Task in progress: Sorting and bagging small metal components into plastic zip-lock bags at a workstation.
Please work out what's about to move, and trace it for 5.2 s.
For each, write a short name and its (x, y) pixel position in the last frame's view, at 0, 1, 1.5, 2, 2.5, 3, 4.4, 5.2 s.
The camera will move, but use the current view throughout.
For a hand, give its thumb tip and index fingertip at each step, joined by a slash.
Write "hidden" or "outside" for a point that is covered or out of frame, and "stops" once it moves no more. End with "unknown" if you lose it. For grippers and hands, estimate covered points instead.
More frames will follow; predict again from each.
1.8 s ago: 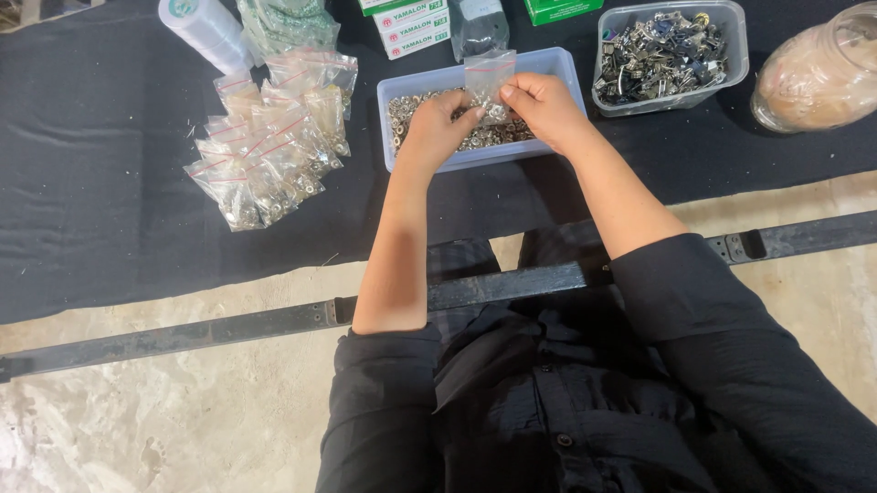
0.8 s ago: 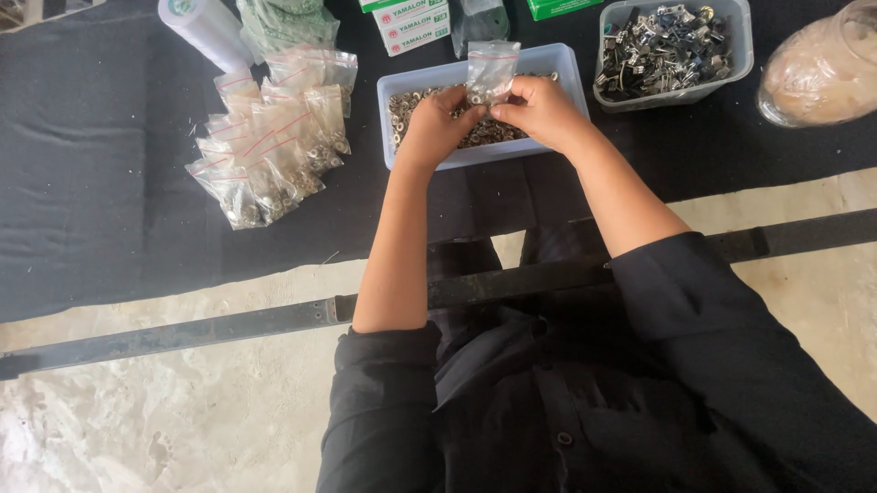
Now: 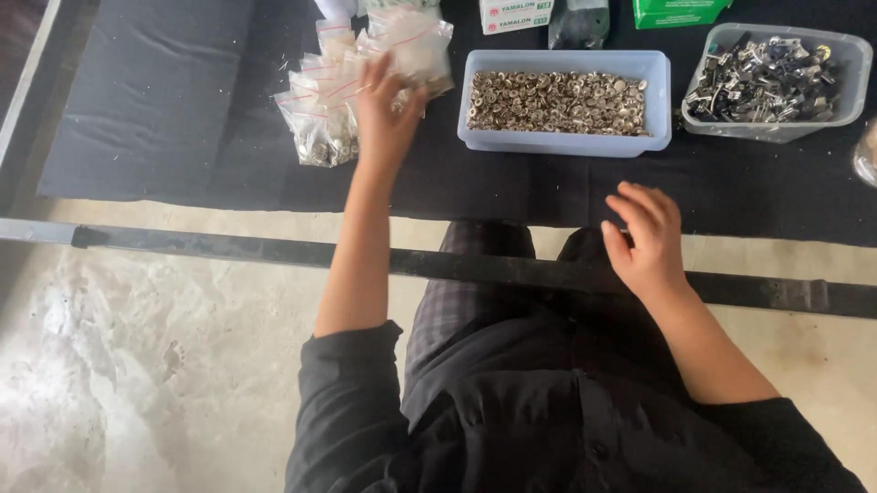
small clear zip-lock bag with red stripe: hidden outside outside outside (663, 174) (614, 194) (591, 284) (573, 253)
left hand: (427, 89)/(417, 91) (487, 211)/(468, 157) (501, 221)/(483, 173) (556, 234)/(555, 180) (612, 194)/(619, 196) (609, 222)/(589, 220) (593, 309)/(618, 277) (567, 261)/(582, 228)
right hand: (607, 216)/(610, 198) outside/(867, 170) outside outside (692, 191)/(682, 210) (643, 217)/(651, 192) (599, 298)/(607, 281) (621, 214)/(611, 198)

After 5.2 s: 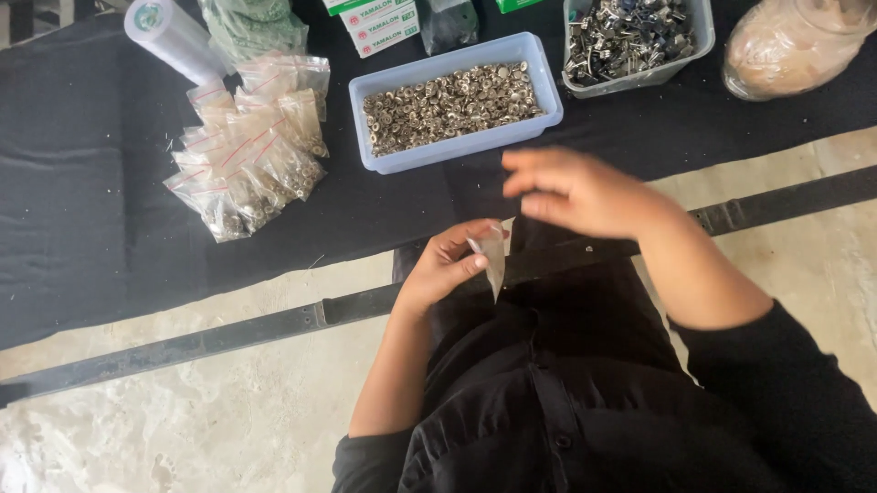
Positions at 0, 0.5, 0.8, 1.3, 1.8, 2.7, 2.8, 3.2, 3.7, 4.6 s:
small clear zip-lock bag with red stripe: (491, 259) (480, 254) (432, 156) (408, 78) (404, 70) (432, 78) (432, 79) (439, 83) stops
pinch of small silver metal components: hidden hidden hidden hidden (486, 84) (483, 74) (482, 68) (469, 51) (468, 48) (462, 49)
left hand: (492, 264)/(497, 227) (469, 250)/(477, 215) (424, 159)/(416, 123) (426, 82)/(395, 55) (425, 81)/(393, 50) (448, 93)/(420, 60) (446, 92)/(419, 60) (448, 97)/(424, 65) stops
right hand: (523, 207)/(510, 193) (459, 135)/(447, 98) (469, 132)/(465, 113) (479, 122)/(469, 109) (481, 69)/(473, 60) (481, 88)/(470, 70) (481, 80)/(471, 68) (464, 64)/(456, 56) (462, 37)/(462, 16) (447, 63)/(439, 52)

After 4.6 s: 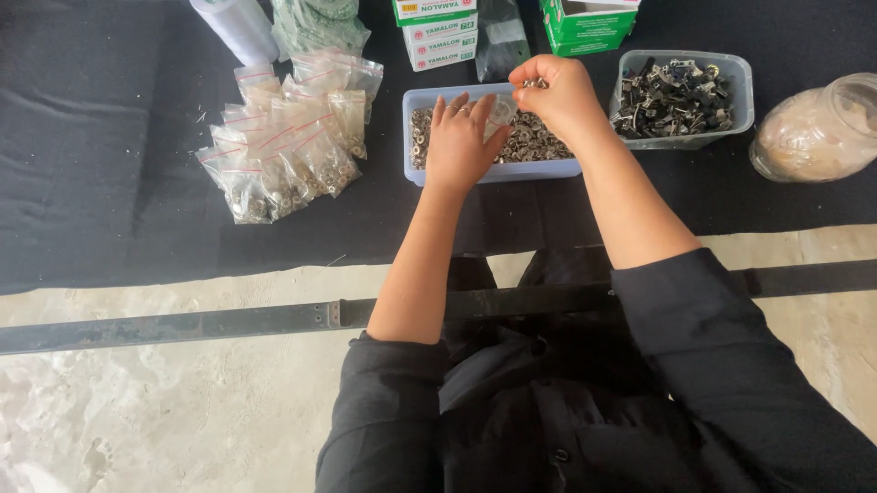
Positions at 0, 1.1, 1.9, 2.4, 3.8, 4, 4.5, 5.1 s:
right hand: (517, 93)/(511, 82) (522, 94)/(514, 91) (519, 98)/(503, 92) (518, 100)/(498, 99) (531, 151)/(518, 148) (534, 143)/(523, 136) (531, 143)/(521, 148) (538, 149)/(530, 143)

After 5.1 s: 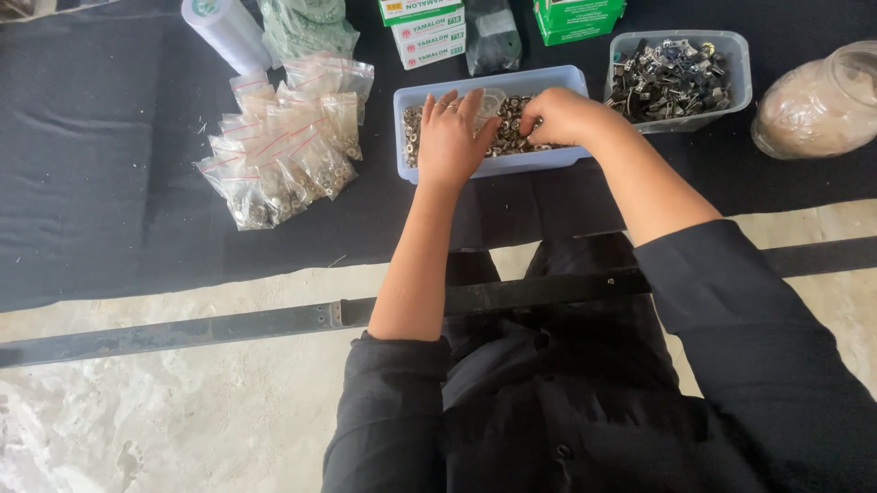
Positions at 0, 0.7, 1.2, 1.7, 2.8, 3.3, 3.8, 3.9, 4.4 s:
pinch of small silver metal components: hidden (539, 106) (517, 81) stops
right hand: (530, 140)/(522, 136) (541, 88)/(534, 86) (513, 84)/(508, 70) (507, 90)/(501, 75) (504, 95)/(493, 81) stops

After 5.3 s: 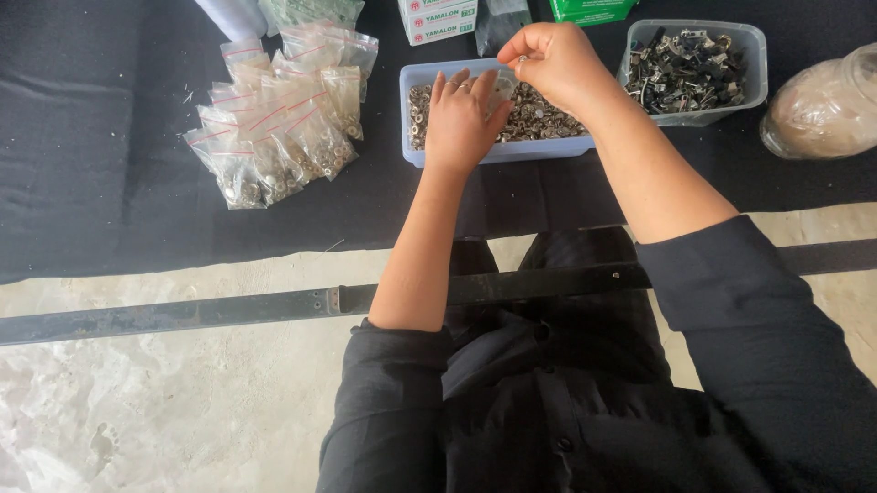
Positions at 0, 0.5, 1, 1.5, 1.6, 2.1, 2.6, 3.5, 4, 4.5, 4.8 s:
small clear zip-lock bag with red stripe: (503, 89) (502, 90) (478, 76) (508, 132) (514, 150) (519, 194) (537, 214) (551, 200) (519, 194) (510, 190) (528, 200)
left hand: (508, 103)/(492, 74) (508, 103)/(491, 74) (481, 71)/(476, 48) (485, 112)/(501, 85) (490, 126)/(508, 99) (515, 191)/(523, 190) (536, 204)/(541, 213) (558, 208)/(557, 213) (512, 185)/(526, 190) (499, 182)/(515, 182) (522, 197)/(527, 201)
right hand: (517, 66)/(501, 63) (536, 65)/(523, 59) (584, 120)/(571, 108) (543, 147)/(534, 142) (538, 174)/(534, 168) (543, 212)/(546, 207) (554, 195)/(555, 190) (559, 195)/(562, 199) (546, 205)/(547, 206) (539, 209)/(541, 208) (531, 217)/(531, 202)

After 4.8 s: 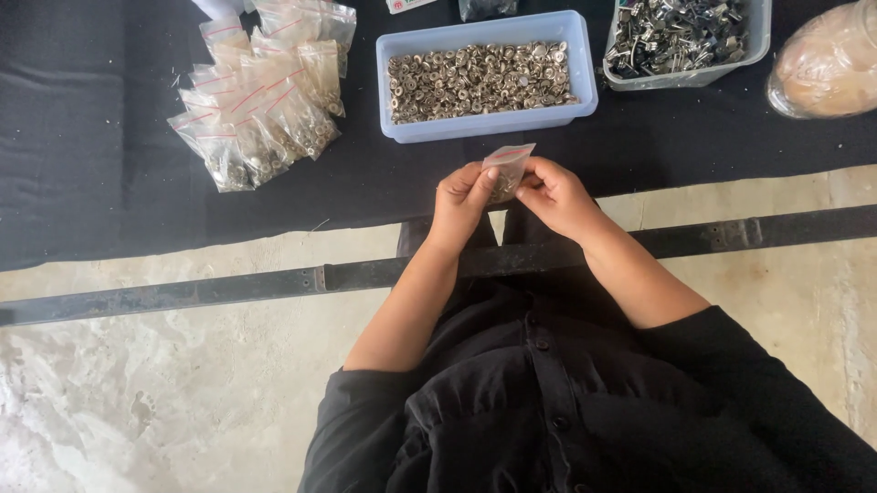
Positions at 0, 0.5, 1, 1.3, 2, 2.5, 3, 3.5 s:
small clear zip-lock bag with red stripe: (507, 173) (508, 174) (516, 191) (516, 190) (250, 158) (258, 157) stops
left hand: (497, 170)/(503, 174) (502, 159)/(518, 172) (519, 179)/(529, 177) (513, 183)/(522, 188) (234, 154)/(255, 156) (271, 180)/(210, 163) (281, 186)/(214, 161) (274, 179)/(209, 163)
right hand: (511, 190)/(511, 174) (526, 181)/(529, 174) (529, 177)/(530, 175) (529, 175)/(532, 178) (529, 176)/(528, 182) (530, 177)/(528, 182) (527, 183)/(525, 187) (523, 192)/(520, 195)

